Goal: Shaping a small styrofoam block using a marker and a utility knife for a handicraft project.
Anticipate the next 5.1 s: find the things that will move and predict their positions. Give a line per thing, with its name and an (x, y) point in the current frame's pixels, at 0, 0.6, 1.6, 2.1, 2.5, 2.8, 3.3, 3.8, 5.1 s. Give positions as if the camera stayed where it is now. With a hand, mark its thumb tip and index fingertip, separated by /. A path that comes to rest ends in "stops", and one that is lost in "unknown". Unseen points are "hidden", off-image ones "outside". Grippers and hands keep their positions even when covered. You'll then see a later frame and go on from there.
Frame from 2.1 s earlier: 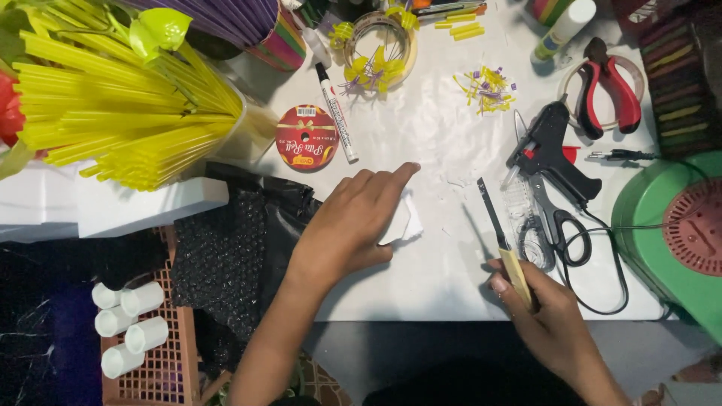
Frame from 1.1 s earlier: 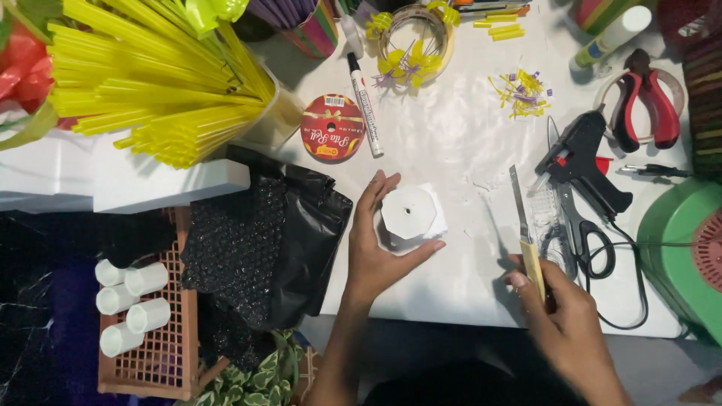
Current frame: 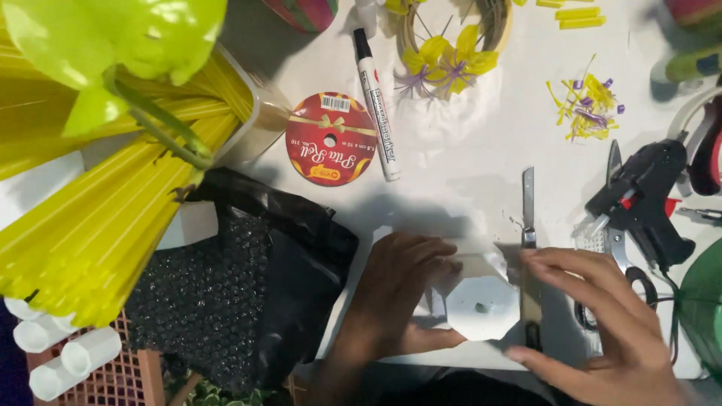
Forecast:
small square styrofoam block: (467, 282) (454, 273) (457, 275) (461, 277) (456, 275) (465, 275) stops
left hand: (470, 334)/(453, 267) (457, 317)/(433, 271) (463, 315)/(437, 265) (458, 321)/(438, 267) (462, 326)/(437, 263) (475, 346)/(457, 275) (509, 350)/(481, 296) (450, 352)/(429, 341) (398, 279)/(362, 240)
right hand: (505, 344)/(533, 264) (476, 336)/(509, 281) (473, 348)/(492, 278) (476, 350)/(494, 281) (477, 345)/(488, 275) (474, 343)/(491, 272) (482, 361)/(511, 263) (563, 319)/(598, 282) (402, 175)/(400, 126)

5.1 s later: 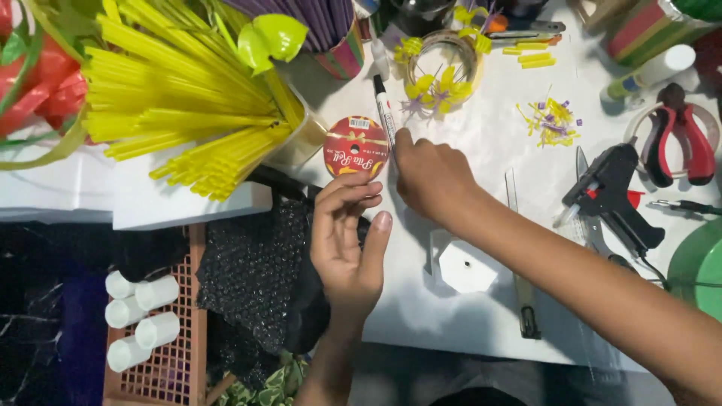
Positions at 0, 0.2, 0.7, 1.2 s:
white board marker: (386, 117) (385, 114) (434, 130) (654, 217)
black marker cap: (378, 83) (368, 75) (388, 115) (509, 206)
left hand: (389, 215)/(366, 190) (398, 203)/(381, 189) (411, 172)/(415, 149) (499, 211)/(489, 215)
right hand: (410, 179)/(409, 142) (415, 177)/(419, 152) (450, 149)/(451, 144) (659, 255)/(699, 233)

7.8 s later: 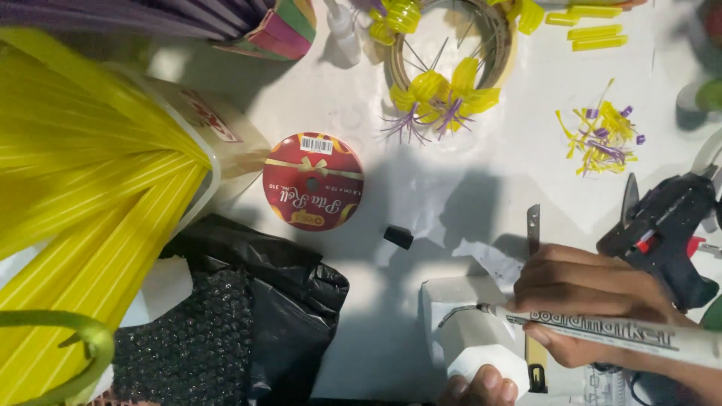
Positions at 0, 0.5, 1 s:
white board marker: (604, 330) (600, 393) outside
right hand: (530, 333)/(512, 311) (540, 370)/(528, 334) outside/(528, 375)

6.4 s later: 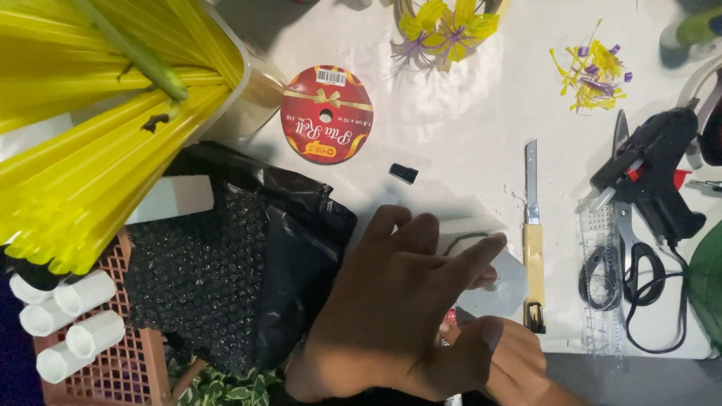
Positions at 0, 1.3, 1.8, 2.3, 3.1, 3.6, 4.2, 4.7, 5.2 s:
white octagonal styrofoam prism: (492, 280) (492, 280) (492, 280) (492, 280) (469, 243) (455, 113) stops
yellow utility knife: (532, 238) (532, 238) (532, 238) (532, 238) (532, 238) (532, 238) (572, 259) (573, 330) (568, 306)
white board marker: (452, 359) (498, 382) (595, 360) (599, 209) (555, 153) stops
left hand: (497, 325)/(503, 237) (494, 327)/(493, 254) (487, 322)/(498, 261) (511, 346)/(498, 242) (505, 264)/(452, 202) (474, 126)/(456, 67) (495, 243)/(481, 199) (626, 359)/(589, 306) (578, 196)/(560, 165)
right hand: (463, 352)/(450, 326) (538, 365)/(546, 358) (570, 348)/(572, 338) (618, 205)/(603, 183) (570, 241)/(572, 211) (534, 291)/(550, 280) (561, 293)/(558, 279) (581, 364)/(548, 344) (575, 343)/(548, 330)

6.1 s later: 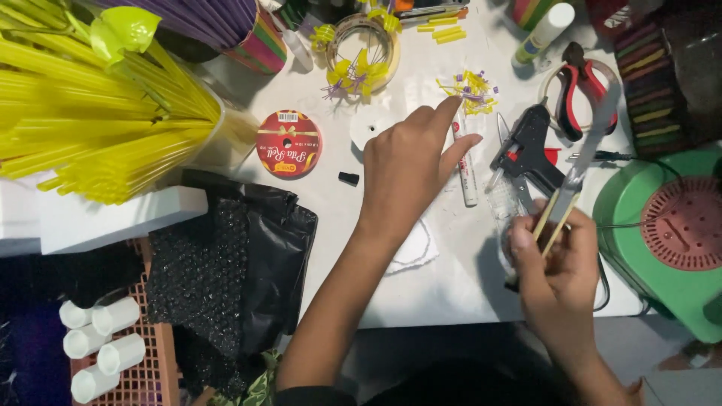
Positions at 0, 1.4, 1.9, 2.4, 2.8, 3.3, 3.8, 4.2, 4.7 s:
yellow utility knife: (563, 203) (480, 193) (449, 209) (452, 212) (460, 225) (491, 228) (458, 217) (436, 230) (452, 242)
left hand: (470, 137)/(453, 100) (436, 164)/(431, 148) (421, 165)/(417, 169) (426, 166)/(424, 169) (400, 151)/(407, 150) (425, 255)/(389, 204) (436, 266)/(409, 226) (425, 261)/(408, 229) (447, 289)/(407, 229)
right hand: (516, 234)/(534, 204) (489, 203)/(480, 246) (461, 219)/(469, 262) (462, 226)/(455, 263) (470, 244)/(442, 238) (500, 258)/(497, 209) (491, 260)/(463, 213) (468, 280)/(444, 237) (485, 299)/(454, 248)

